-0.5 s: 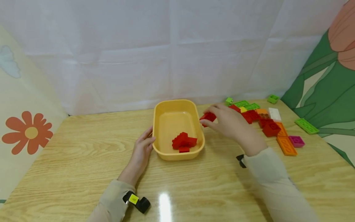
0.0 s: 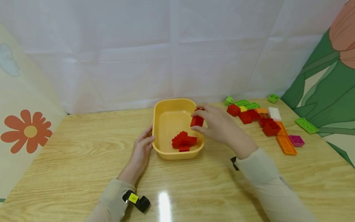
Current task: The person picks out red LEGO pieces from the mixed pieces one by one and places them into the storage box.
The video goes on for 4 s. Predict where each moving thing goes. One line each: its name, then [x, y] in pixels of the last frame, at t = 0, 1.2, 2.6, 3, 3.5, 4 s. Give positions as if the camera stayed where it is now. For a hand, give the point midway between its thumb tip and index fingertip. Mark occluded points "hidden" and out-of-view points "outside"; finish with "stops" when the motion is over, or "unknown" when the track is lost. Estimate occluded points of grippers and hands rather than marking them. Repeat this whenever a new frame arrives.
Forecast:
red rectangular LEGO brick: [197, 120] [193, 128] [190, 128] stops
right hand: [199, 124] [196, 132] [199, 129] [205, 124] [223, 115] unknown

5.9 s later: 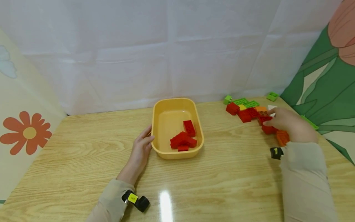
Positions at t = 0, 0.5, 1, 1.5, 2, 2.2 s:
red square LEGO brick: [269, 128] [269, 128] [269, 128] [268, 127] [265, 126] [262, 125]

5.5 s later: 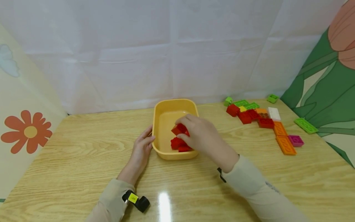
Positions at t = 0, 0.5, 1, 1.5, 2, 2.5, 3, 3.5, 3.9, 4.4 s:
red square LEGO brick: [179, 129] [173, 139] [172, 145] [171, 145] [170, 146] [165, 147] stops
right hand: [184, 131] [180, 140] [180, 146] [179, 147] [179, 146] [180, 142] [192, 127] [202, 121] [212, 115] [223, 111]

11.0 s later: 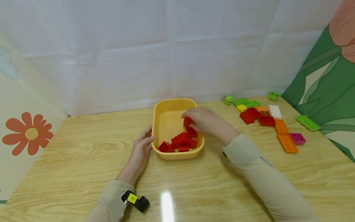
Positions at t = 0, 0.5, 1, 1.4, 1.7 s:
right hand: [193, 122] [194, 122] [194, 119] [201, 112] [208, 107]

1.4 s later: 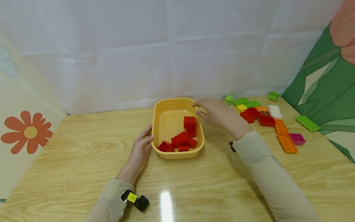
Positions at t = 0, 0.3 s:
right hand: [201, 111] [209, 107]

